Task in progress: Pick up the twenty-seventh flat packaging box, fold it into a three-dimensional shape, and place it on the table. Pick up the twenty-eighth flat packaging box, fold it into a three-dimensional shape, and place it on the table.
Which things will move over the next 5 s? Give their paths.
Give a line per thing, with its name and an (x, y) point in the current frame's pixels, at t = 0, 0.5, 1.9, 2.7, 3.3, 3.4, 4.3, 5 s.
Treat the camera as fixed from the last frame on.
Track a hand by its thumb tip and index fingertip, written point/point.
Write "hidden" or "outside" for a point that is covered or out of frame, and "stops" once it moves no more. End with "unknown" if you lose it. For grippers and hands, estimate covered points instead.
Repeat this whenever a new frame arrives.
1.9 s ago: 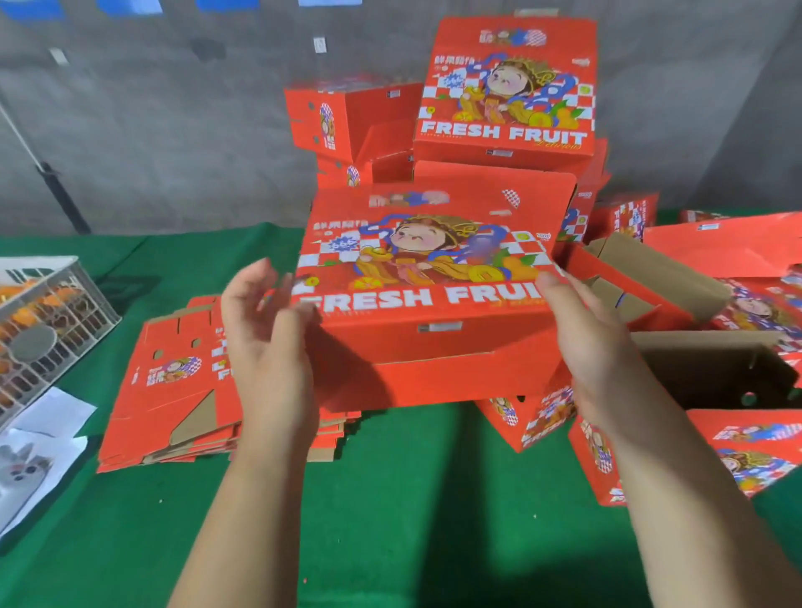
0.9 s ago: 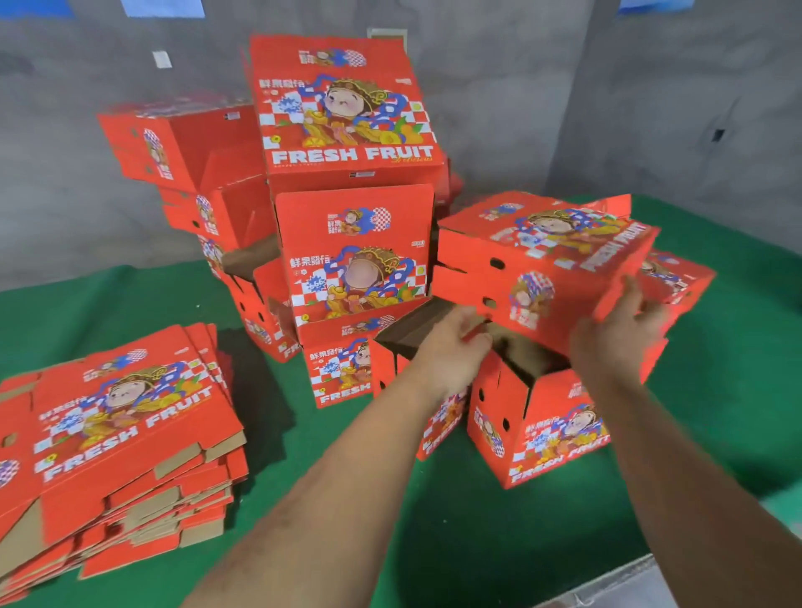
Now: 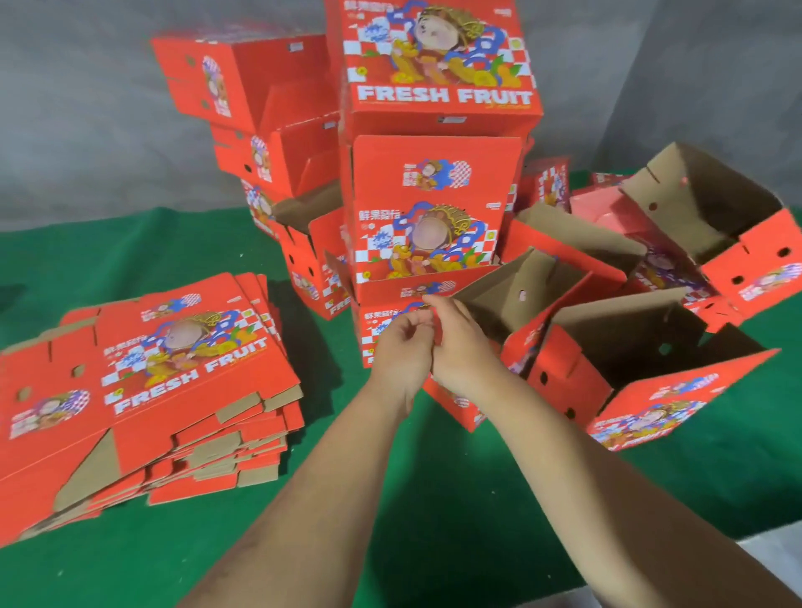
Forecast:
red Fresh Fruit cardboard box: (132, 382) (74, 382) (147, 369) (261, 424) (270, 361) (270, 348) (352, 442) (257, 540)
left hand: (428, 329)/(440, 322) (227, 393)/(207, 378) (265, 401)/(251, 380) (368, 429)/(353, 396) (330, 444)/(304, 421) (286, 427)/(236, 417) (220, 421)/(253, 405) (229, 441)/(263, 431)
right hand: (435, 343)/(425, 298) (258, 390)/(268, 359) (263, 369)/(332, 317) (365, 389)/(347, 400) (425, 328)/(408, 322) (436, 316)/(420, 310) (382, 381)/(419, 369) (390, 381)/(404, 333)

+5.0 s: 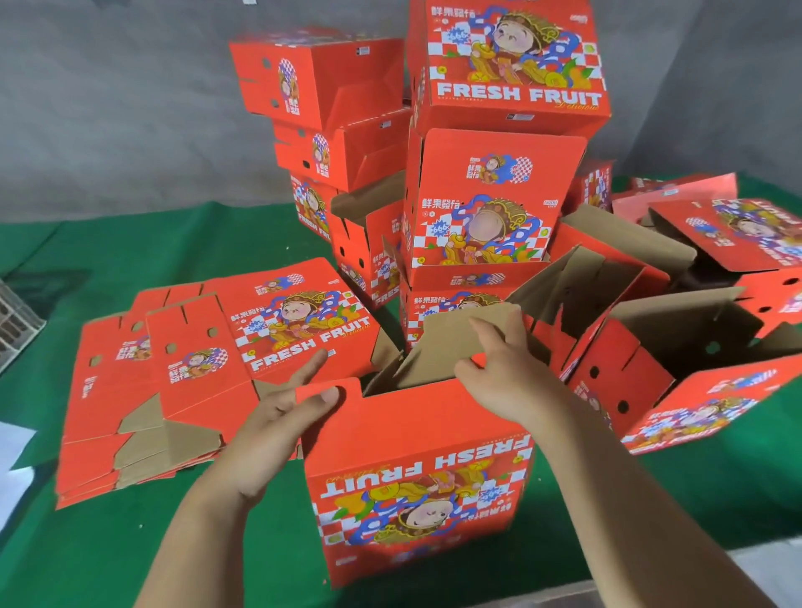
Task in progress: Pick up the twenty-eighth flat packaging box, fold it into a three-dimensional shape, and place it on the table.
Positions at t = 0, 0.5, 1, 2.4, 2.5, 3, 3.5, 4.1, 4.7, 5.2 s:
red Fresh Fruit cardboard box: (420, 451) (408, 459) (419, 457) (433, 419) (432, 420) (447, 449) (445, 411) (450, 352) (584, 232) (639, 189)
left hand: (336, 396)/(352, 395) (287, 323)/(371, 347) (333, 315)/(355, 349) (416, 357)/(394, 321) (390, 335)/(367, 310) (427, 413)/(375, 376) (330, 332)/(319, 316) (338, 338)/(320, 295) (512, 308)/(495, 219) (628, 271)/(564, 224)
right hand: (464, 357)/(472, 315) (464, 359)/(475, 321) (477, 358)/(504, 333) (498, 393)/(507, 331) (493, 386)/(492, 361) (466, 398)/(510, 343) (531, 320)/(531, 346) (607, 304)/(608, 327) (672, 321)/(707, 290) (631, 254)/(697, 229)

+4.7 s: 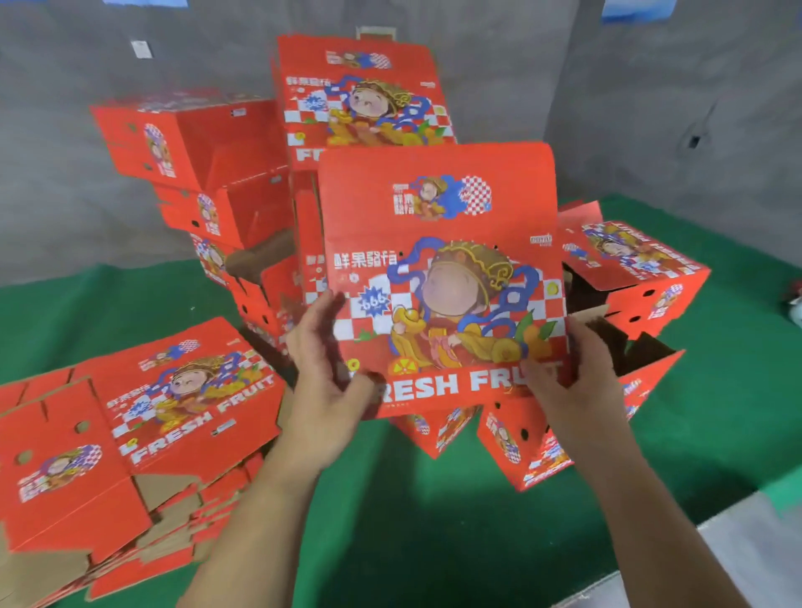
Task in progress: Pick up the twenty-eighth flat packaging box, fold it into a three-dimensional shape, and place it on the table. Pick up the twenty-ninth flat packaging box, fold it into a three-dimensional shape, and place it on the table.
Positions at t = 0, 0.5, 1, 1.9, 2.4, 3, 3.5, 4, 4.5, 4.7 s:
red Fresh Fruit cardboard box: (445, 282) (566, 197) (590, 180) (505, 257) stops
red Fresh Fruit cardboard box: (138, 432) (138, 432) (138, 432) (138, 432) (186, 421) (199, 406) (202, 463) (212, 464) (191, 465) (212, 402)
left hand: (374, 371)/(340, 287) (496, 311)/(436, 271) (508, 305)/(509, 262) (368, 349)/(374, 336) (185, 486)/(163, 452) (151, 452)/(165, 445) (216, 467)/(233, 449) (288, 551)/(217, 493) (157, 582)/(159, 531) (107, 552)/(85, 528)
right hand: (529, 360)/(555, 325) (493, 296)/(551, 264) (519, 273)/(543, 244) (367, 352)/(359, 330) (246, 425)/(291, 399) (230, 426)/(273, 405) (244, 521)/(247, 491) (274, 503)/(278, 482) (287, 476)/(277, 467) (306, 437)/(313, 392)

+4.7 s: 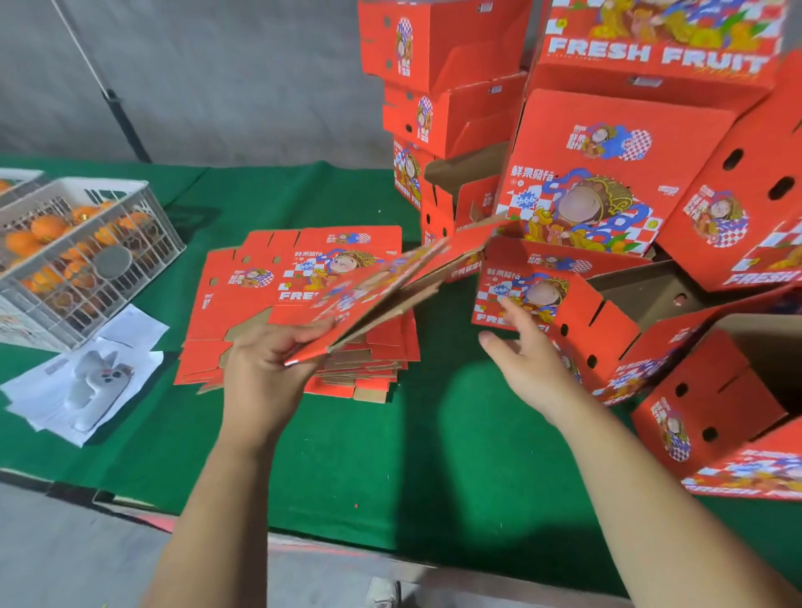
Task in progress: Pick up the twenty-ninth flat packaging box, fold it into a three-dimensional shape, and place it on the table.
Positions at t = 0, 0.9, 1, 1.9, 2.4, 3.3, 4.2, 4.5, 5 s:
red Fresh Fruit cardboard box: (388, 288) (447, 349) (445, 356) (463, 385) (485, 382) (493, 378) (497, 373) (488, 387) (492, 384)
left hand: (332, 350)/(326, 326) (351, 334)/(355, 354) (345, 335)/(351, 358) (385, 384)/(390, 356) (385, 315)/(387, 315) (446, 293)/(450, 296) (491, 292)/(473, 275) (471, 339)/(455, 303) (473, 336)/(434, 300)
right hand: (480, 333)/(494, 298) (566, 338)/(657, 278) (562, 338)/(627, 285) (583, 328)/(615, 301) (626, 370)/(616, 336) (587, 383)/(592, 329) (570, 391)/(570, 351) (562, 359)/(574, 325) (515, 358)/(561, 308)

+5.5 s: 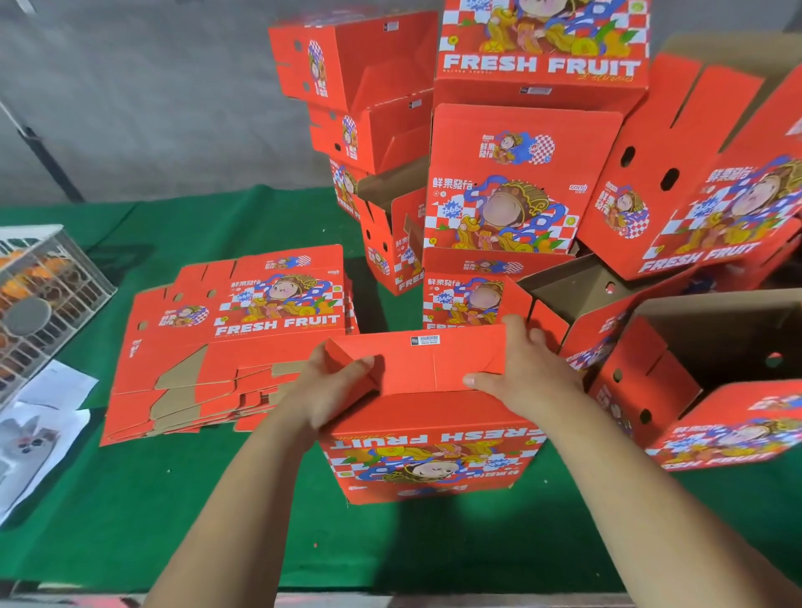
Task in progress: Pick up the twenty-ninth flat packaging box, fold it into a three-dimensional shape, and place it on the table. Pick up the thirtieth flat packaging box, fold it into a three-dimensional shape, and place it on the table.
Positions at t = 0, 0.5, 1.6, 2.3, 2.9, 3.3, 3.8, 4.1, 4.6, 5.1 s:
red Fresh Fruit cardboard box: (432, 411) (449, 418) outside outside (763, 388) (763, 388) hidden hidden hidden hidden
red Fresh Fruit cardboard box: (238, 323) (238, 323) (238, 323) (238, 323) (238, 323) (238, 323) (238, 323) (245, 323) (293, 318) (334, 348)
left hand: (374, 354)/(349, 351) (328, 360)/(334, 339) (650, 347)/(660, 274) (525, 336)/(546, 332) (502, 342)/(517, 339) (443, 339)/(458, 332) (330, 328)/(340, 321) (315, 349)/(322, 337) (326, 351)/(313, 327) (232, 368)/(219, 379)
right hand: (460, 369)/(505, 322) (523, 301)/(509, 334) (654, 325)/outside (591, 344)/(631, 324) (527, 350)/(542, 323) (460, 345)/(467, 319) (346, 331)/(360, 313) (332, 337)/(345, 321) (380, 322)/(382, 322) (437, 340)/(441, 324)

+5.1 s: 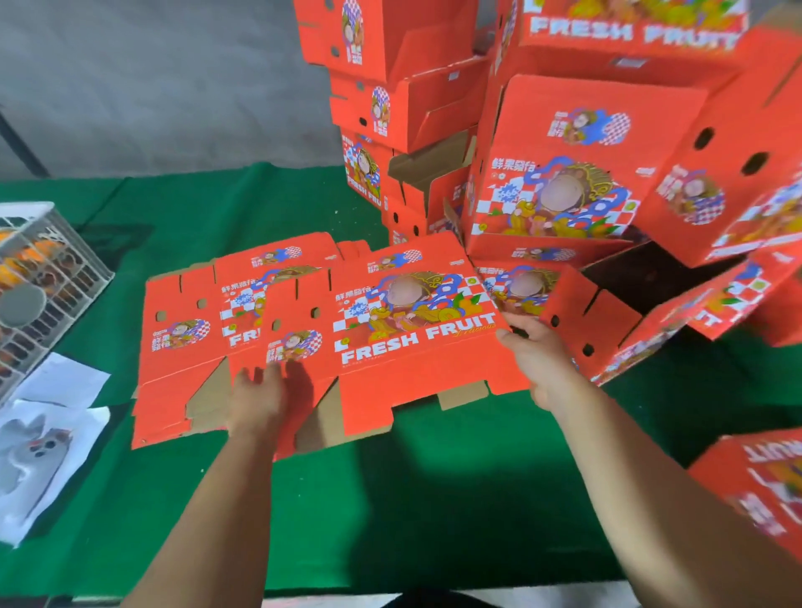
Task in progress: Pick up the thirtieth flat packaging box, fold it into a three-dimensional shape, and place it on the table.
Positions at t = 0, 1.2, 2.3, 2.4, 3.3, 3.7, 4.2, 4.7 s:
red Fresh Fruit cardboard box: (376, 338) (448, 347) (489, 357) (503, 372) (531, 403) (503, 403) (504, 401) (511, 407)
left hand: (276, 362)/(257, 373) (457, 418)/(449, 432) (471, 322)/(423, 280) (505, 344)/(480, 303) (477, 377)/(476, 388) (405, 364)/(429, 344) (396, 363)/(363, 328) (430, 382)/(435, 357)
right hand: (499, 331)/(499, 314) (519, 379)/(575, 342) (628, 334)/(607, 279) (651, 328)/(619, 297) (534, 333)/(563, 367) (526, 366)/(564, 349) (529, 391)/(560, 339) (537, 397)/(567, 329)

